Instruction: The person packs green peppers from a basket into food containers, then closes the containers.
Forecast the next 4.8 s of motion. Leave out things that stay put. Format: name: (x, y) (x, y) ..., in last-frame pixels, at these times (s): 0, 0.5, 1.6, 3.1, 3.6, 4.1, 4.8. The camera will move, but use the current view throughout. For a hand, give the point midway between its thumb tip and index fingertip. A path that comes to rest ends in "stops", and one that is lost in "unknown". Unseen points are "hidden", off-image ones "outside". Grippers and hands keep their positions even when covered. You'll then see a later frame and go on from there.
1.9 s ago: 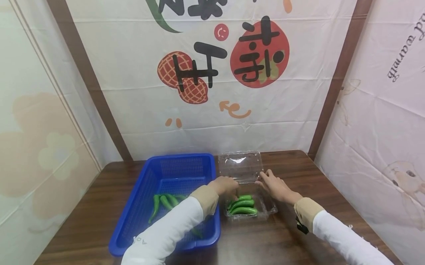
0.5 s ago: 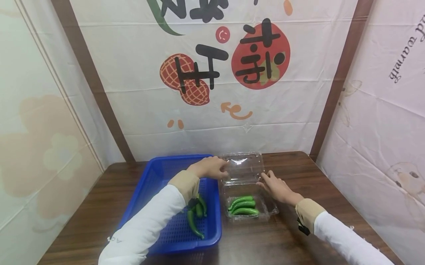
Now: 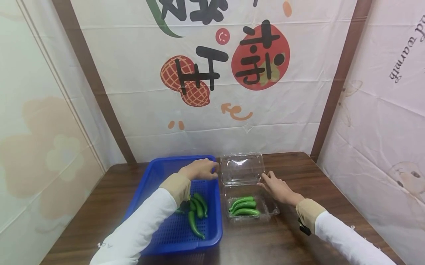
slender curved green pepper: (202, 202) (202, 202) (203, 204) (201, 190) (203, 182) (212, 175) (232, 171)
left hand: (208, 175) (199, 185) (190, 198) (188, 188) (190, 182) (198, 176) (215, 174)

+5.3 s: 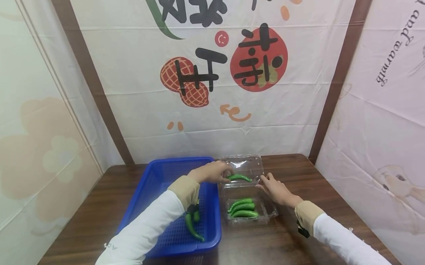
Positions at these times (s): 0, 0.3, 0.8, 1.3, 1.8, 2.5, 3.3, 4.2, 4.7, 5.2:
slender curved green pepper: (239, 177) (239, 178) (241, 183) (241, 191) (240, 194) (240, 197) (237, 197) stops
left hand: (223, 180) (223, 181) (225, 187) (225, 193) (222, 197) (224, 195) (225, 189) (210, 178) (198, 177) (190, 186)

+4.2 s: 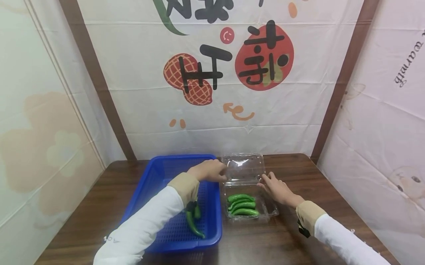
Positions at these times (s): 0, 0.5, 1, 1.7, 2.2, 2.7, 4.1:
plump green pepper: (197, 211) (197, 211) (197, 211) (197, 211) (202, 208) (204, 208) (210, 181)
left hand: (215, 177) (202, 177) (193, 185) (187, 199) (188, 201) (188, 200) (195, 182)

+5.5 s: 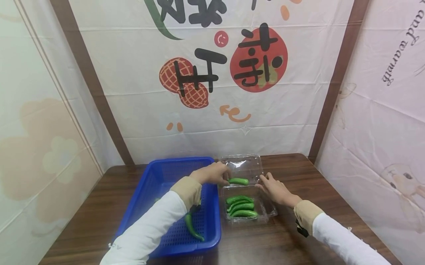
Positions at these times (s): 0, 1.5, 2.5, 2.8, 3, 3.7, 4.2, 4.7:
plump green pepper: (238, 181) (244, 199) stops
left hand: (222, 182) (226, 201) (226, 194) (224, 188) (221, 181) (196, 182) (185, 194) (176, 201)

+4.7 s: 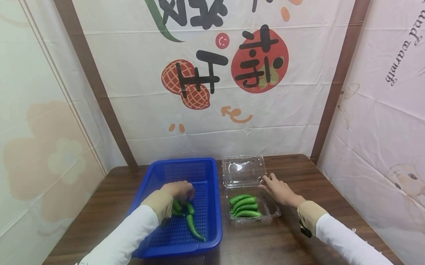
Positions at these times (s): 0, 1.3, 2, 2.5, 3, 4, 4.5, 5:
green pepper: (190, 208) (195, 199) (200, 194) (205, 188) (207, 182) (235, 182) (246, 190) (249, 197)
left hand: (178, 201) (183, 198) (188, 196) (193, 190) (197, 184) (224, 184) (232, 192) (234, 197)

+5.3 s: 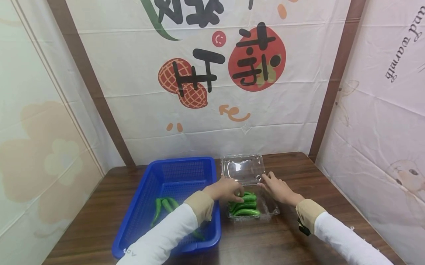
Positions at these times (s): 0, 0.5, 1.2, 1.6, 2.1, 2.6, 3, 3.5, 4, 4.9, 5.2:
long curved green pepper: (198, 235) (198, 235) (198, 235) (198, 235) (198, 235) (198, 235) (198, 235) (198, 235) (188, 231) (189, 217) (192, 209)
left hand: (234, 199) (233, 203) (229, 192) (222, 184) (201, 177) (188, 180) (181, 197) (179, 214) (178, 219) (177, 211) (180, 207)

